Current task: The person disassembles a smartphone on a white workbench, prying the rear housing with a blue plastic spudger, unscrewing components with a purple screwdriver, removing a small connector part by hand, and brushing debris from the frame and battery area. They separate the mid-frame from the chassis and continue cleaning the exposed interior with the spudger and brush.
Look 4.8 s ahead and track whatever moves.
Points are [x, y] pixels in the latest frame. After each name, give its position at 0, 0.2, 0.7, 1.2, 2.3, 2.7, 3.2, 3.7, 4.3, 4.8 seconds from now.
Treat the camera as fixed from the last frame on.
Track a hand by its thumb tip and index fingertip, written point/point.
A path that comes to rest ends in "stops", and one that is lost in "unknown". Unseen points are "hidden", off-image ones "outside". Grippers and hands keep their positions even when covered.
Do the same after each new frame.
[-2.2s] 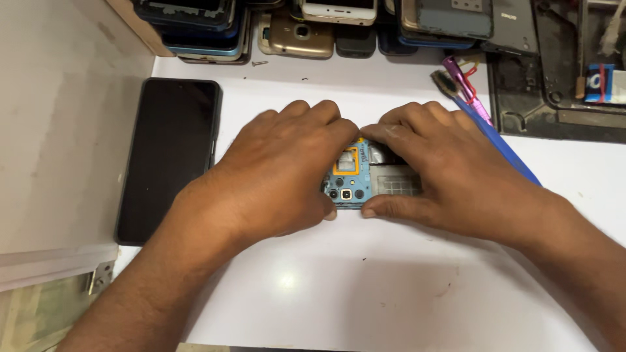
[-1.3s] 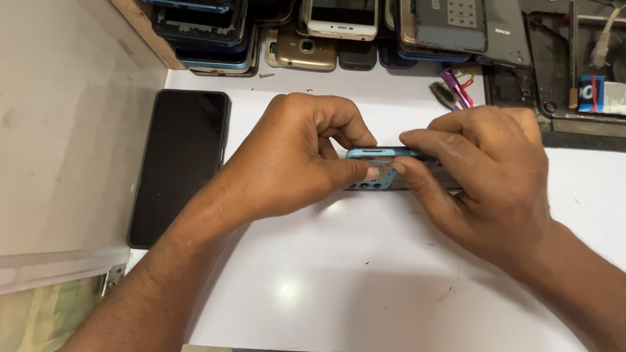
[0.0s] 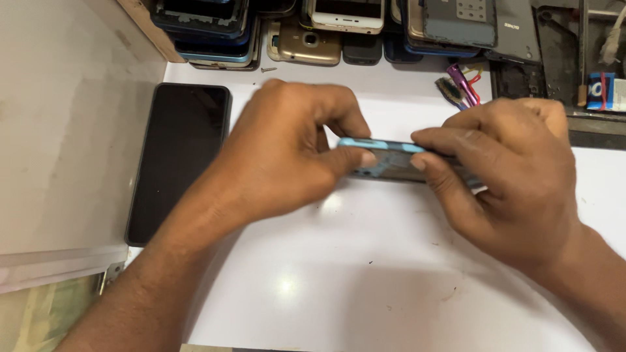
light blue smartphone without back cover: [411, 162] [399, 149] [401, 157] [389, 148] [373, 149] [363, 153] [396, 126] [446, 174] [432, 172] [439, 173]
left hand: [364, 159]/[357, 152] [347, 144]/[343, 128] [395, 161]/[390, 148] [368, 138]/[358, 131] [368, 145]/[356, 134] [372, 155]/[360, 141] [386, 126]/[377, 112] [432, 194]/[437, 149] [441, 210]/[438, 172] [417, 180]/[408, 150]
right hand: [418, 161]/[425, 143] [421, 150]/[429, 137] [411, 156]/[422, 148] [425, 152]/[435, 135] [427, 158]/[436, 139] [425, 154]/[441, 146] [459, 152]/[471, 121] [446, 195]/[478, 150] [442, 203]/[470, 173] [467, 200]/[482, 162]

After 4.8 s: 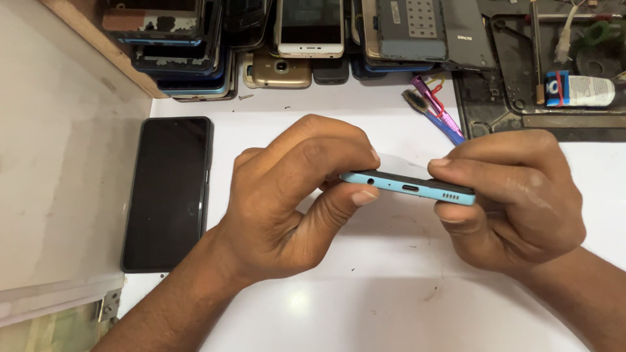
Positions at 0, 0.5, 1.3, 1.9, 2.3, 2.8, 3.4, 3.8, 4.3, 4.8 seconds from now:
light blue smartphone without back cover: [403, 182] [397, 181] [412, 184] [412, 184] [411, 186] [385, 150] [371, 149] [360, 139] [355, 144] [335, 135]
left hand: [379, 191]/[370, 165] [381, 188]/[373, 161] [397, 207]/[398, 170] [394, 202]/[396, 170] [392, 198]/[396, 173] [340, 135]/[337, 109] [345, 152]/[333, 131] [316, 126]/[308, 119] [345, 149]/[332, 129] [326, 133]/[320, 119]
right hand: [433, 204]/[445, 167] [415, 206]/[436, 169] [394, 188]/[411, 161] [390, 191]/[407, 162] [387, 193]/[409, 168] [388, 163]/[404, 141] [381, 166]/[397, 149] [384, 156]/[399, 140] [383, 161]/[396, 149] [395, 145]/[407, 137]

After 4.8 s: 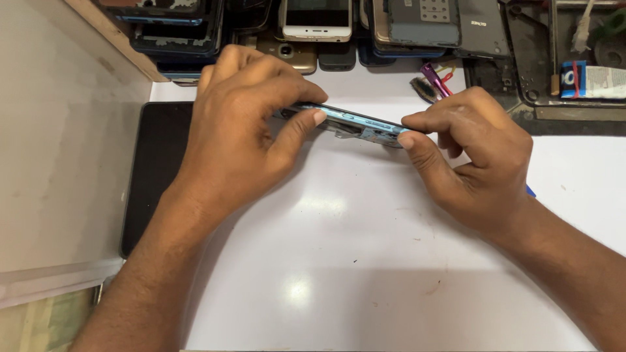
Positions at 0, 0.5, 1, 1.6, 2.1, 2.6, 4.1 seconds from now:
light blue smartphone without back cover: [337, 122] [339, 133] [341, 144] [336, 147] [351, 173] [361, 157] [394, 180]
left hand: [327, 119]/[322, 105] [343, 121]/[339, 116] [334, 114]/[334, 111] [313, 113]/[315, 119] [339, 141]/[349, 165] [333, 122]/[343, 139] [329, 135]/[346, 112]
right hand: [399, 134]/[412, 125] [404, 132]/[404, 122] [422, 123]/[424, 145] [423, 115]/[419, 157] [456, 98]/[428, 154] [414, 129]/[412, 167] [396, 143]/[396, 142]

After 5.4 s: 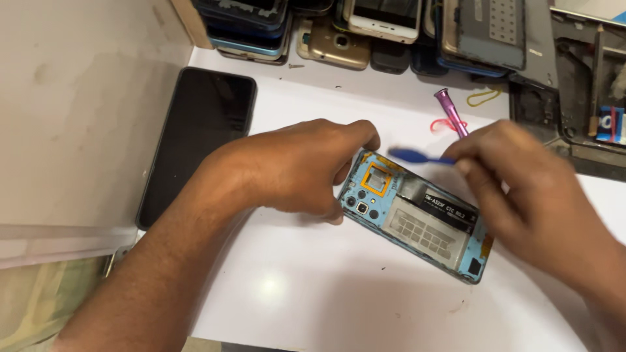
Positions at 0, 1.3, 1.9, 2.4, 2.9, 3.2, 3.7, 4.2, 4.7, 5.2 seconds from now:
light blue smartphone without back cover: [416, 215] [416, 222] [416, 222] [406, 215] [398, 211] [392, 207] [377, 199] [370, 196] stops
blue toothbrush: [494, 168] [460, 190] [477, 179] [492, 181] [500, 182] [508, 181] [529, 176] [516, 197] [510, 199] [501, 205]
left hand: [336, 221]/[364, 157] [336, 229]/[368, 163] [338, 232]/[360, 168] [333, 231]/[360, 150] [345, 240]/[373, 172] [334, 226]/[358, 171] [346, 234]/[367, 165] [342, 229]/[362, 166] [342, 228]/[363, 160] [342, 230]/[363, 159]
right hand: [463, 167]/[456, 159] [422, 195]/[417, 185] [448, 175]/[445, 165] [452, 183]/[451, 175] [461, 184]/[462, 178] [467, 185]/[466, 181] [489, 186]/[486, 182] [486, 212]/[479, 212] [478, 214]/[474, 208] [473, 223]/[466, 219]

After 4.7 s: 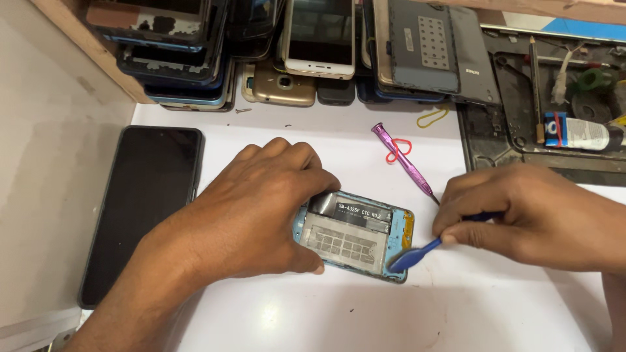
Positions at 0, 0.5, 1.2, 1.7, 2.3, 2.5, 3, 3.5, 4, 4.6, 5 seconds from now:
light blue smartphone without back cover: [337, 233] [338, 232] [340, 217] [340, 208] [348, 206] [349, 208] [351, 215] [350, 216] [350, 216] [345, 228] [341, 229]
blue toothbrush: [477, 219] [470, 227] [479, 194] [465, 211] [423, 214] [439, 217] [421, 229] [404, 222] [403, 224] [433, 175] [444, 188]
left hand: [311, 273]/[326, 196] [312, 275]/[327, 195] [313, 262]/[321, 189] [296, 249]/[313, 179] [304, 246]/[322, 173] [291, 249]/[319, 182] [294, 254]/[317, 199] [287, 253]/[309, 208] [288, 255]/[312, 209] [311, 276]/[321, 189] [315, 279]/[326, 195]
right hand: [451, 236]/[447, 229] [447, 246]/[441, 241] [448, 208]/[442, 201] [438, 228]/[432, 226] [405, 234]/[396, 223] [422, 230]/[408, 222] [399, 243]/[383, 230] [389, 235]/[378, 221] [390, 233]/[379, 219] [409, 178]/[400, 161] [427, 193]/[419, 181]

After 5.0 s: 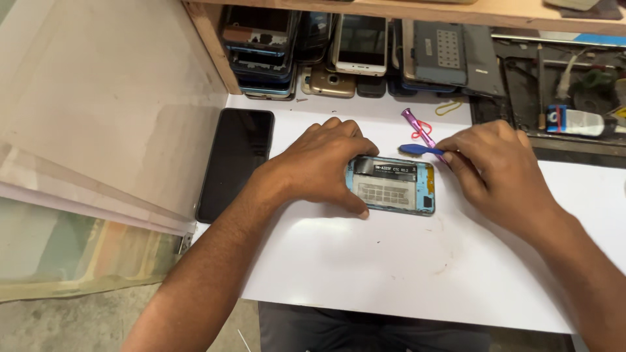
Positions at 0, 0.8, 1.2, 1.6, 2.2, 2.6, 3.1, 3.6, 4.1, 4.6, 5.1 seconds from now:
blue toothbrush: [465, 154] [499, 169] [504, 168] [499, 187] [493, 185] [494, 190] [499, 198] [502, 206] [507, 213] [506, 169] [504, 168]
left hand: [357, 220]/[368, 160] [372, 218]/[382, 157] [372, 220]/[385, 159] stops
right hand: [450, 158]/[445, 149] [480, 172]/[474, 164] [483, 172]/[477, 166] [479, 194]/[473, 186] [474, 192]/[466, 186] [477, 197]/[469, 189] [483, 208]/[474, 198] [478, 214]/[470, 205] [485, 220]/[476, 211] [482, 170]/[477, 167] [480, 169]/[474, 164]

